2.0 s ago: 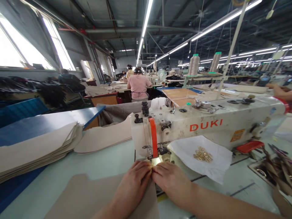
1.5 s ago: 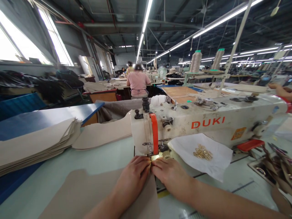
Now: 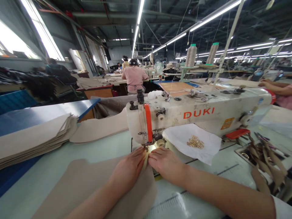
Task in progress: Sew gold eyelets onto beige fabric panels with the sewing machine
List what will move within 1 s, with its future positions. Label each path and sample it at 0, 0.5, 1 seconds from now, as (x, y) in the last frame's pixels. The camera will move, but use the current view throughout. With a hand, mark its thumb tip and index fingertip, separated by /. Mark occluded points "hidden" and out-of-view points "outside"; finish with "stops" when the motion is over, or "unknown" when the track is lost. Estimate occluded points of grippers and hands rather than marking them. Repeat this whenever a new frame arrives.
beige fabric panel: (98, 186) (97, 187) (84, 208)
left hand: (145, 158)/(149, 154) (145, 158)/(149, 153) (138, 171)/(144, 163)
right hand: (151, 165)/(151, 165) (151, 165)/(151, 165) (148, 178)/(145, 176)

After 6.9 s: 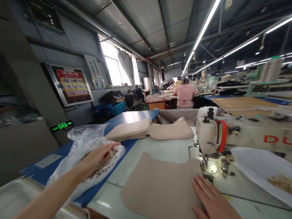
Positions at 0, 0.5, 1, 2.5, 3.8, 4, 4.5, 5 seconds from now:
small beige fabric strip: hidden (209, 178) (196, 164) (203, 171) (202, 171) (202, 168) (203, 180) (202, 180)
gold metal eyelet ring: hidden hidden hidden (207, 172) (205, 172) (207, 170) (205, 180) (204, 180)
right hand: (196, 206)/(191, 185) (205, 180)/(203, 190) (262, 172)/(256, 174) (214, 178)/(210, 176) (206, 171)/(206, 173) (207, 169)/(209, 172) (206, 178)/(206, 181) (206, 181)/(207, 185)

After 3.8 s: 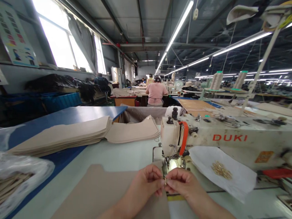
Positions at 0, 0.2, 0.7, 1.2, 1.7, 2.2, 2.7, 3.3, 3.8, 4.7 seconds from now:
beige fabric panel: (112, 195) (112, 195) (112, 195) (112, 195) (112, 195) (112, 195) (112, 195) (112, 195) (112, 195) (112, 202)
small beige fabric strip: (162, 182) (162, 178) (162, 193) (162, 191) (164, 181) (164, 181) (161, 179) (164, 179) (165, 176) (167, 180)
gold metal eyelet ring: (165, 182) (167, 179) (164, 192) (163, 191) (166, 182) (165, 180) (160, 180) (160, 178) hidden hidden
left hand: (168, 181)/(160, 179) (165, 171)/(164, 176) (168, 197)/(162, 192) (164, 193)/(159, 188) (167, 184)/(160, 179) (162, 182)/(157, 181) (157, 178)/(159, 174) (156, 192)/(161, 179) (164, 180)/(166, 188) (163, 178)/(165, 185)
right hand: (166, 181)/(166, 181) (167, 179)/(169, 179) (165, 191)/(165, 191) (165, 192)/(166, 196) (167, 183)/(169, 188) (169, 182)/(166, 184) (172, 183)/(168, 188) (166, 182)/(167, 184) (166, 179)/(168, 182) (172, 197)/(171, 193)

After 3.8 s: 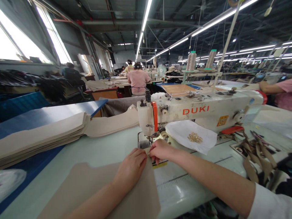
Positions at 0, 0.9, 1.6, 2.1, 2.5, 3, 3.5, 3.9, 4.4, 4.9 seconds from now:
beige fabric panel: (100, 190) (101, 187) (103, 186) (104, 186) (103, 187) (101, 187) (102, 188) (111, 173) (111, 171) (111, 168)
left hand: (146, 157)/(149, 163) (146, 156)/(148, 161) (146, 156)/(149, 161) (146, 157)/(149, 161) (148, 155)/(149, 161) (148, 156)/(151, 160) (147, 159)/(152, 158) (151, 148)/(155, 149) (151, 146)/(154, 146) (151, 145)/(154, 145)
right hand: (150, 156)/(150, 158) (154, 168)/(153, 166) (154, 173)/(154, 172) (151, 174)/(151, 174) (151, 174)/(151, 174) (151, 168)/(151, 167) (151, 167)/(151, 166) (156, 157)/(155, 156) (155, 153)/(154, 154) (154, 153)/(154, 152)

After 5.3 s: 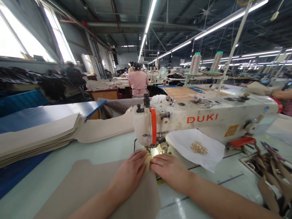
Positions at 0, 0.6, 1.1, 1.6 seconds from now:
beige fabric panel: (100, 187) (102, 182) (102, 181) (94, 189)

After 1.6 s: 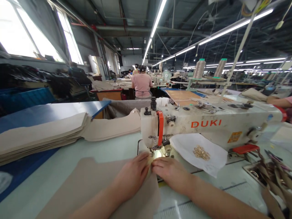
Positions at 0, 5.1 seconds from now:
beige fabric panel: (101, 186) (102, 136)
right hand: (154, 176)/(153, 177) outside

